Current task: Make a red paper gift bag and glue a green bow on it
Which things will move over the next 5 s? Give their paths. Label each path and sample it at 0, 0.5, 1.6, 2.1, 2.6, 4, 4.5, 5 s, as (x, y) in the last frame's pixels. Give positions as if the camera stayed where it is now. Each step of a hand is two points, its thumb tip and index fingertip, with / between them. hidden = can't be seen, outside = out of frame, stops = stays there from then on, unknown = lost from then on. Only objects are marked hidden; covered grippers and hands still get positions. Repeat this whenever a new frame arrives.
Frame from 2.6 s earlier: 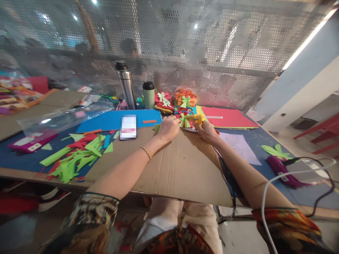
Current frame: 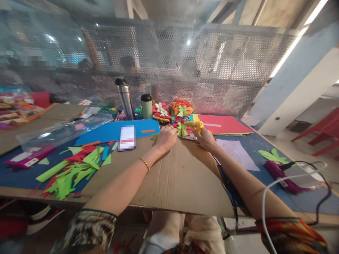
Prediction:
yellow hot glue gun: (197, 126) (195, 127) (197, 126) (196, 126) (214, 121) hidden (197, 127) (197, 127)
left hand: (175, 132)/(178, 133) (176, 132)/(179, 133) (176, 133)/(179, 134) (176, 133)/(179, 134) (191, 148)/(193, 149) (178, 122)/(181, 123) stops
right hand: (192, 128)/(193, 133) (190, 130)/(193, 133) (191, 129)/(193, 133) (190, 129)/(193, 133) (205, 123)/(208, 132) unknown

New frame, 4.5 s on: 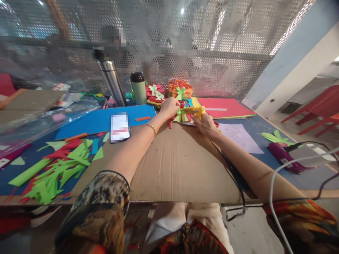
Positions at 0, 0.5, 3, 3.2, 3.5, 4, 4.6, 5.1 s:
yellow hot glue gun: (198, 111) (198, 111) (196, 111) (196, 111) (195, 111) (196, 111) (200, 112) (224, 103)
left hand: (175, 108)/(180, 108) (175, 107)/(180, 108) (176, 109)/(182, 108) (176, 108)/(181, 107) (176, 108)/(181, 108) (176, 108)/(182, 108) (173, 101)/(178, 102) (187, 65)/(190, 64)
right hand: (190, 114)/(195, 122) (191, 114)/(195, 121) (190, 114)/(191, 116) (189, 113)/(191, 115) (189, 114)/(191, 116) (190, 115)/(192, 116) (193, 117)/(198, 122) (212, 102)/(214, 115)

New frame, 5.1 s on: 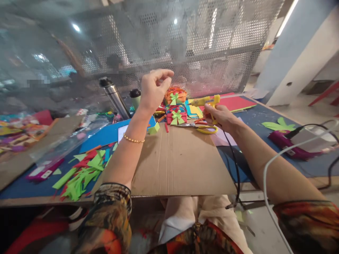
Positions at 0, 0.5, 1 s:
yellow hot glue gun: (211, 102) (210, 102) (234, 109)
left hand: (168, 76)/(171, 75) (211, 155)/(194, 154) (188, 132)/(177, 144)
right hand: (200, 103)/(204, 114) (200, 102)/(202, 112) (229, 116)/(230, 120)

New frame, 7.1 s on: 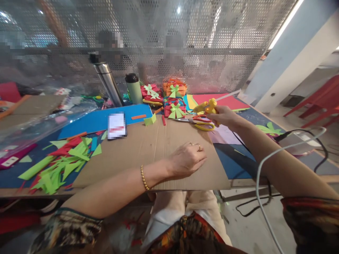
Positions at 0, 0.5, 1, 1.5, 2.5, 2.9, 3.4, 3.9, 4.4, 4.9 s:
yellow hot glue gun: (209, 107) (201, 105) (204, 110) (203, 106) (194, 103) (194, 103) (196, 102) (192, 104) (194, 103) (195, 101)
left hand: (206, 160)/(201, 162) (206, 158)/(200, 160) (198, 146)/(195, 149) (168, 113)/(167, 117) (169, 113)/(168, 117) (167, 114)/(167, 117) (165, 116)/(164, 120) stops
right hand: (204, 115)/(203, 115) (198, 114)/(199, 115) (197, 118)/(198, 117) (194, 115)/(200, 117) (187, 113)/(193, 114) (185, 112)/(192, 113) (189, 112)/(194, 113) (186, 114)/(191, 114) (187, 112)/(193, 113) (187, 110)/(192, 111)

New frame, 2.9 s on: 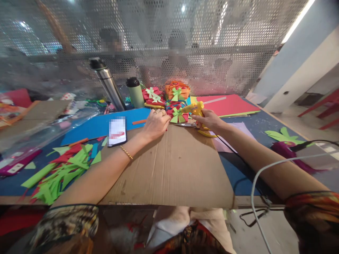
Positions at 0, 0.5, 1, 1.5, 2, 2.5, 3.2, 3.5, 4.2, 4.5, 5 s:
left hand: (169, 119)/(169, 122) (167, 121)/(166, 125) (166, 122)/(166, 126) stops

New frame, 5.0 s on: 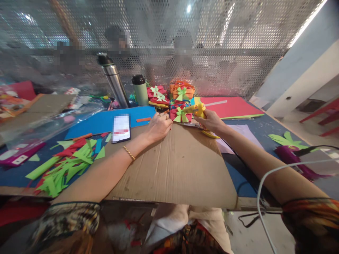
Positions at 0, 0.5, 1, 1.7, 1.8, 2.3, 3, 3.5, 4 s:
yellow hot glue gun: (198, 110) (199, 110) (198, 110) (200, 109) (201, 108) (207, 104) (238, 110) (247, 110) (279, 108)
left hand: (170, 124)/(170, 127) (170, 124)/(170, 127) (171, 124)/(170, 127) (170, 124)/(170, 127) (170, 124)/(170, 127) (178, 133)/(177, 136) (206, 173)/(195, 170) (204, 171)/(194, 169) (202, 170)/(194, 170)
right hand: (193, 117)/(198, 119) (192, 117)/(198, 119) (193, 117)/(198, 119) (195, 117)/(200, 118) (196, 116)/(200, 118) (199, 113)/(203, 115) (225, 119)/(229, 120) (240, 114)/(239, 117) (269, 113)/(264, 111)

